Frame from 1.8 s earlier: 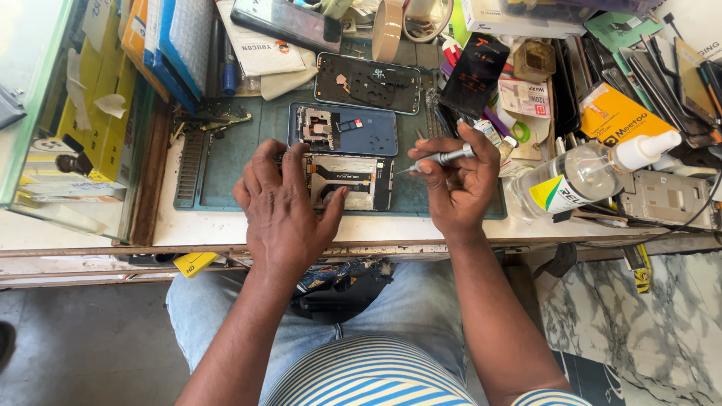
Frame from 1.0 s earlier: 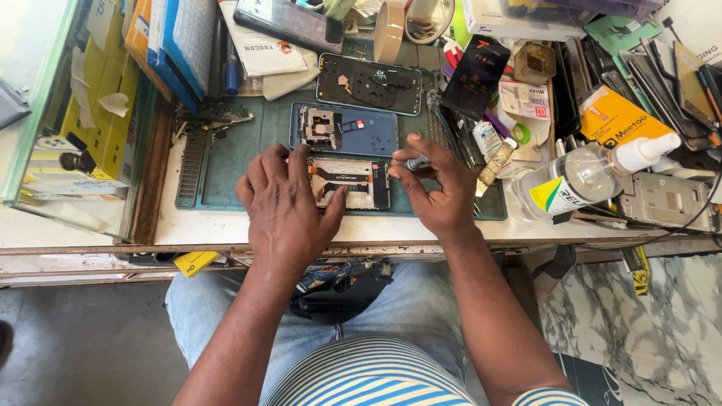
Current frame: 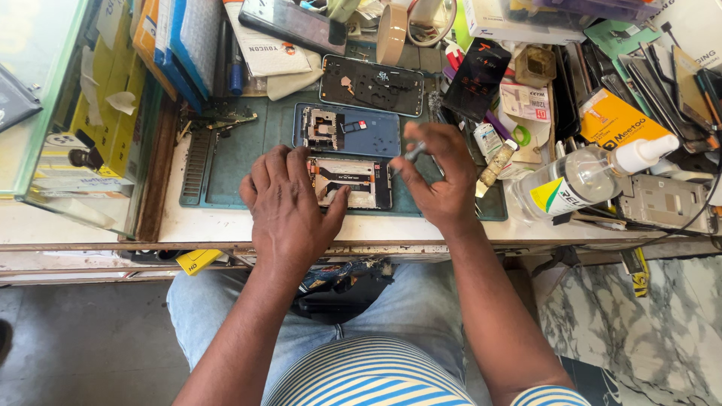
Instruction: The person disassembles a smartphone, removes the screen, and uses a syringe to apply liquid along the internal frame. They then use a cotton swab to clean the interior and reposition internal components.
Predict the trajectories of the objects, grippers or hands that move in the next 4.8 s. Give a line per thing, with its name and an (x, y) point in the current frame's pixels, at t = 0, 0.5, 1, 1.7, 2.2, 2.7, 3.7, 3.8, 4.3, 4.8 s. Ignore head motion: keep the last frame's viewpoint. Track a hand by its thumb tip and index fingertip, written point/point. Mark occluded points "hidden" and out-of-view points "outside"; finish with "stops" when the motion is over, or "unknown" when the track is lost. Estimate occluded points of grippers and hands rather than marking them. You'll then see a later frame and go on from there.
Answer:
small grey precision screwdriver: (413, 153) (414, 151) (410, 153) (409, 155) (409, 154) (415, 148) (422, 109) (418, 104) (426, 110) (420, 144)
right hand: (393, 160)/(409, 122) (410, 159)/(414, 121) (417, 152)/(412, 121) (422, 157)/(412, 119) (421, 165)/(411, 122) (402, 158)/(424, 112) (411, 105)/(424, 98) (402, 104)/(417, 97) (416, 107)/(426, 99) (404, 146)/(431, 107)

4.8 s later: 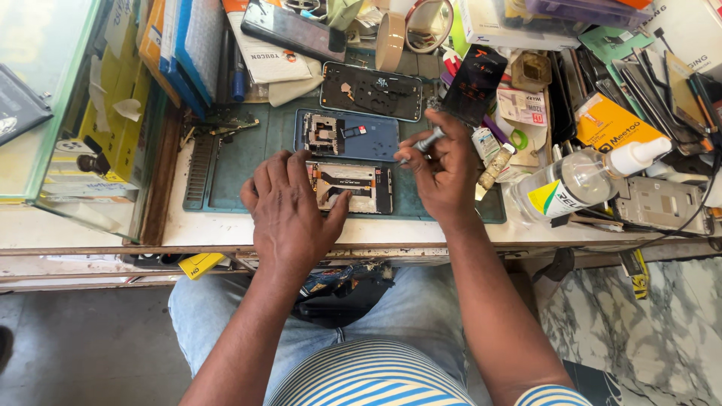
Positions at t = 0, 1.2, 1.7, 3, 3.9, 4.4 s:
small grey precision screwdriver: (421, 147) (408, 144) (412, 142) (407, 144) (429, 129) (419, 133)
right hand: (405, 149)/(431, 111) (396, 151)/(407, 111) (417, 143)/(415, 104) (422, 149)/(411, 104) (418, 128)/(426, 118) (404, 135)/(415, 114)

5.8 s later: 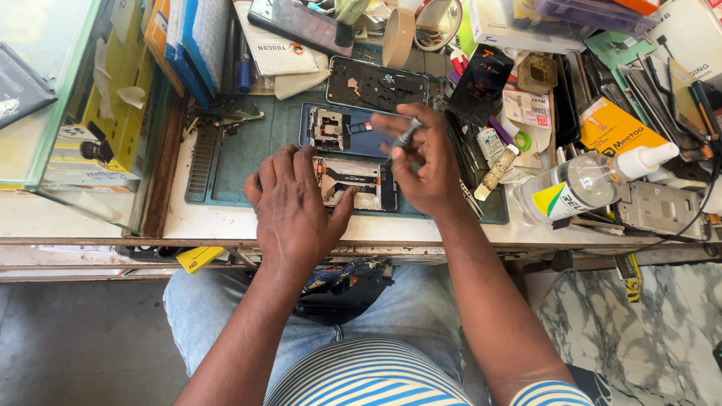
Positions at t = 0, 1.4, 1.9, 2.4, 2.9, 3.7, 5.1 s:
small grey precision screwdriver: (402, 141) (404, 139) (402, 138) (401, 141) (405, 137) (403, 136) (420, 132)
right hand: (386, 147)/(402, 108) (384, 149)/(404, 105) (388, 145)/(408, 100) (390, 151)/(406, 104) (411, 141)/(412, 98) (404, 143)/(409, 101) (412, 139)/(449, 91)

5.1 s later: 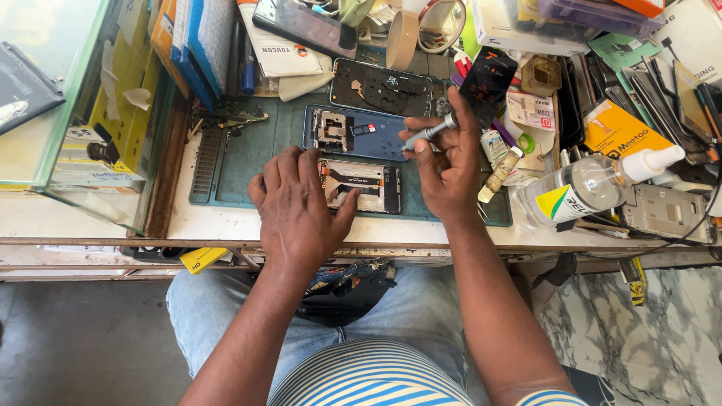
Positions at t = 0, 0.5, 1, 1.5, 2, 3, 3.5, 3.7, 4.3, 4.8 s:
small grey precision screwdriver: (424, 135) (433, 123) (430, 130) (413, 144) (413, 149) (414, 144) (412, 145) (414, 146) (409, 149) (413, 145)
right hand: (417, 143)/(454, 95) (431, 122)/(436, 113) (421, 131)/(427, 121) (401, 150)/(428, 103) (390, 159)/(420, 119) (413, 155)/(420, 109) (414, 156)/(421, 111) (414, 152)/(423, 108) (425, 157)/(421, 107) (402, 152)/(427, 105)

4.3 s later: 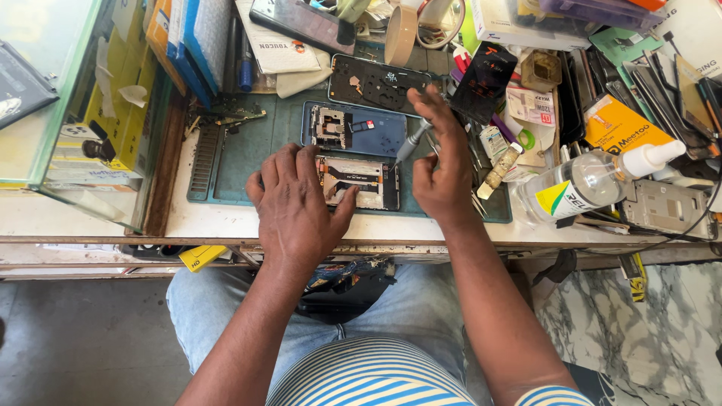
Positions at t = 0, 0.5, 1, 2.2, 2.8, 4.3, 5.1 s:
small grey precision screwdriver: (410, 144) (414, 140) (437, 124) (440, 164) (426, 173) (426, 164) (424, 167)
right hand: (426, 153)/(422, 102) (403, 148)/(428, 100) (421, 126)/(436, 107) (425, 173)/(468, 127) (408, 179)/(432, 144) (422, 169)/(426, 136) (422, 170)/(422, 144)

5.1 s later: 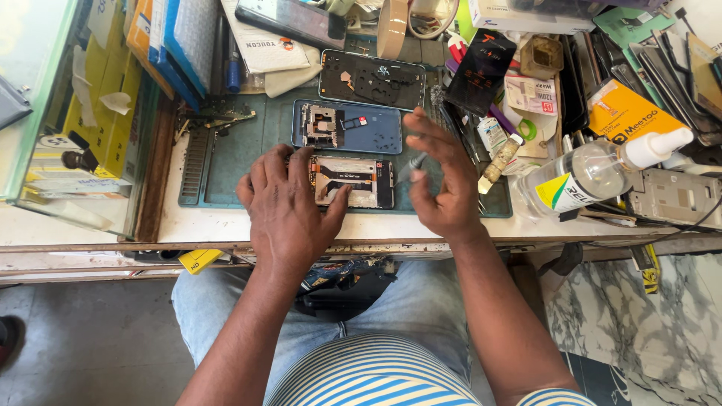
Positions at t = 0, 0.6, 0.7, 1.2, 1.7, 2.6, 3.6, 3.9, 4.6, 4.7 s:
small grey precision screwdriver: (414, 165) (416, 163) (414, 161) (411, 163) (412, 166) (422, 158) (419, 150) (434, 134) (454, 135) (452, 146)
right hand: (413, 168)/(411, 142) (416, 166)/(415, 136) (414, 165)/(414, 135) (415, 167)/(411, 135) (421, 164)/(413, 135) (411, 166)/(433, 118) (405, 162)/(423, 119) (415, 138)/(426, 127) (439, 137)/(431, 143) (440, 150)/(433, 155)

